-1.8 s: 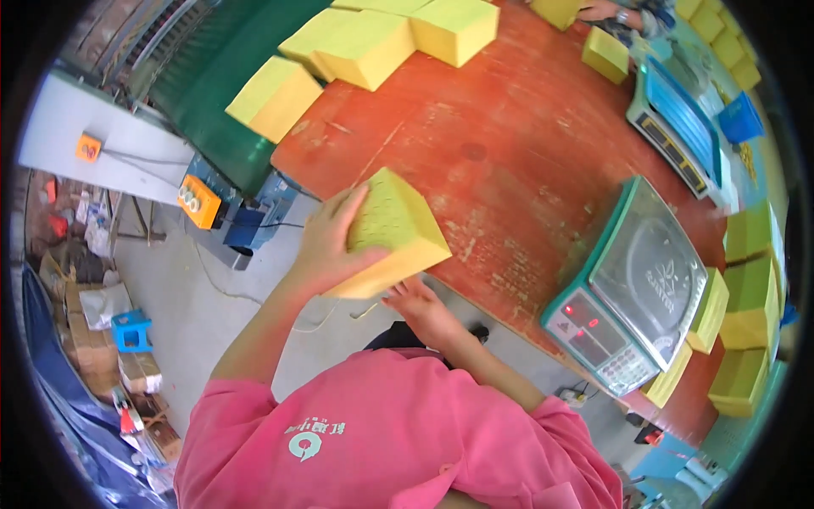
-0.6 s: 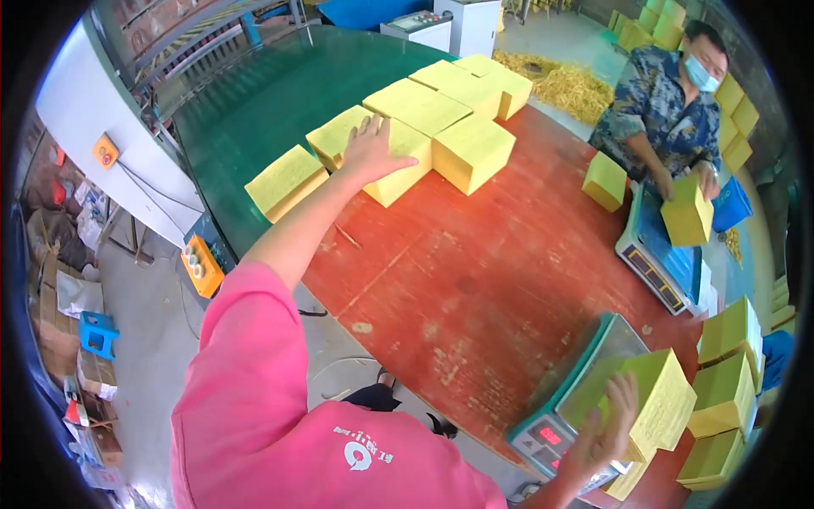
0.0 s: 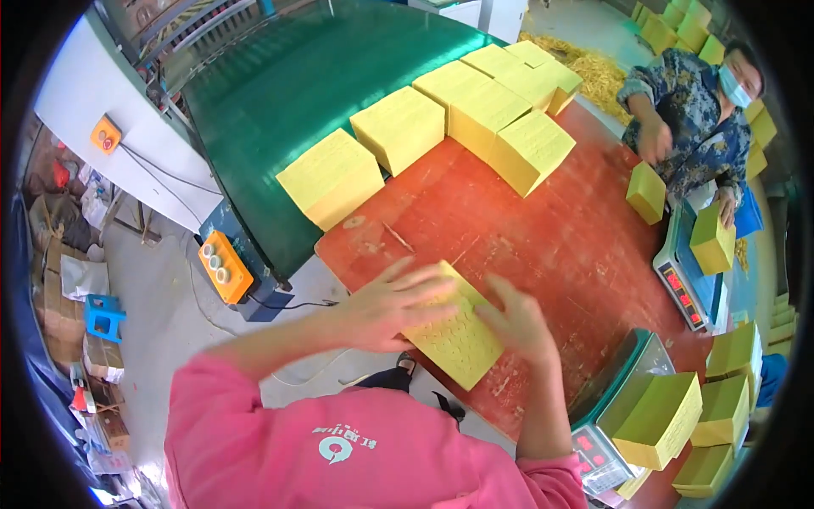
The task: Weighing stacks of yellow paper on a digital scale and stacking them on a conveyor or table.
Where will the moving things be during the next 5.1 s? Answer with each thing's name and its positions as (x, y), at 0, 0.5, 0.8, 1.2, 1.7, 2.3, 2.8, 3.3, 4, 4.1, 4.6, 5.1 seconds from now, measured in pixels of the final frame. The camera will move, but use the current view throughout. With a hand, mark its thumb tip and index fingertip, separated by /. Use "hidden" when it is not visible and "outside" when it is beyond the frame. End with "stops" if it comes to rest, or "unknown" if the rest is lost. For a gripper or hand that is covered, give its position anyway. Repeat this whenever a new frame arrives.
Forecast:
yellow paper stack: (454, 324) (448, 393) (453, 438) (683, 481) (704, 436) (700, 419) (676, 440) (676, 440) (676, 440) (676, 440) (676, 440) (698, 421)
left hand: (409, 345)/(448, 302) (405, 395)/(389, 357) (410, 429)/(421, 407) (678, 450)/(678, 420) (727, 403)/(710, 379) (712, 370)/(701, 360) (684, 369)/(678, 352) (610, 403)/(604, 384) (659, 397)/(658, 385) (672, 410)/(673, 395) (706, 367)/(694, 363) (709, 382)/(694, 372)
right hand: (488, 303)/(498, 275) (470, 400)/(477, 385) (491, 436)/(497, 408) (671, 463)/(671, 437) (697, 422)/(688, 416) (695, 425)/(690, 406) (686, 446)/(688, 422) (609, 504)/(608, 490) (601, 499)/(603, 487) (598, 498)/(600, 487) (661, 446)/(669, 432) (629, 468)/(628, 456)

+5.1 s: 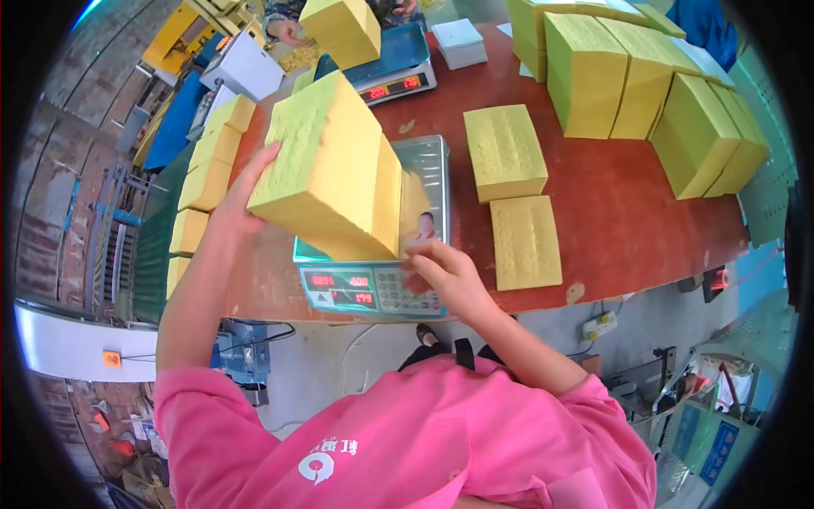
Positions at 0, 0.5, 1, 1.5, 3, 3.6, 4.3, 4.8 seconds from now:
yellow paper stack: (379, 210) (529, 235) (649, 186) (662, 168) hidden hidden (617, 163) (617, 163)
yellow paper stack: (318, 159) (467, 175) (655, 124) (673, 115) hidden hidden (645, 135) (645, 135)
yellow paper stack: (209, 185) (209, 185) (209, 185) (209, 185) (224, 183) (254, 243) (287, 310) (293, 308)
yellow paper stack: (220, 146) (220, 146) (220, 146) (220, 146) (228, 142) (251, 190) (266, 249) (259, 251)
left hand: (274, 144)/(303, 146) (386, 156)/(423, 163) (649, 128)/(635, 139) (675, 133)/(639, 117) (226, 169)/(210, 165) (257, 233)/(232, 221) (291, 322)/(261, 290) (279, 324)/(253, 293)
right hand: (416, 259)/(410, 250) (534, 266)/(514, 261) (669, 191)/(653, 188) (649, 241)/(646, 228) (217, 141)/(220, 127) (239, 187)/(239, 169) (269, 247)/(265, 223) (304, 324)/(299, 322)

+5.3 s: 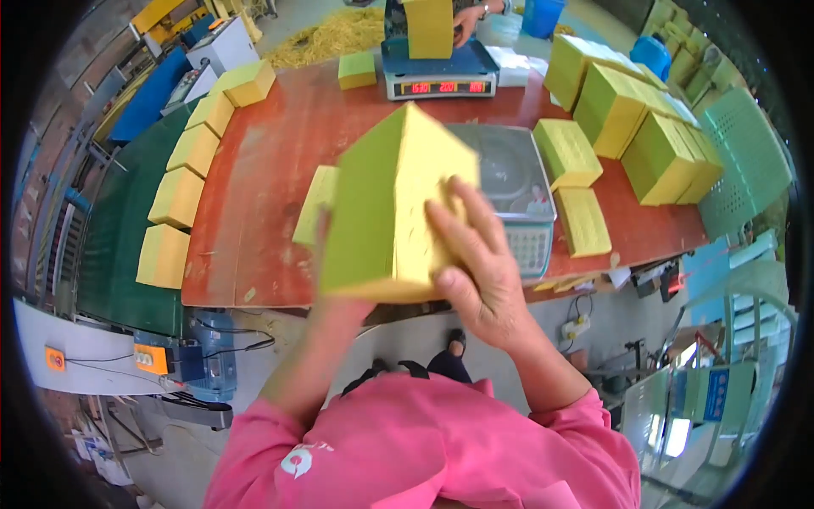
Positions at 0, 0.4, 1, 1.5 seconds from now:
yellow paper stack: (397, 206) (483, 156) stops
yellow paper stack: (317, 207) (317, 207) (319, 218) (306, 237)
left hand: (329, 210)/(380, 187) (434, 156)/(462, 153) (304, 253)/(310, 205) (285, 245)/(298, 240)
right hand: (443, 268)/(442, 211) (513, 144)/(507, 120) (434, 174)/(425, 135) (319, 235)/(328, 222)

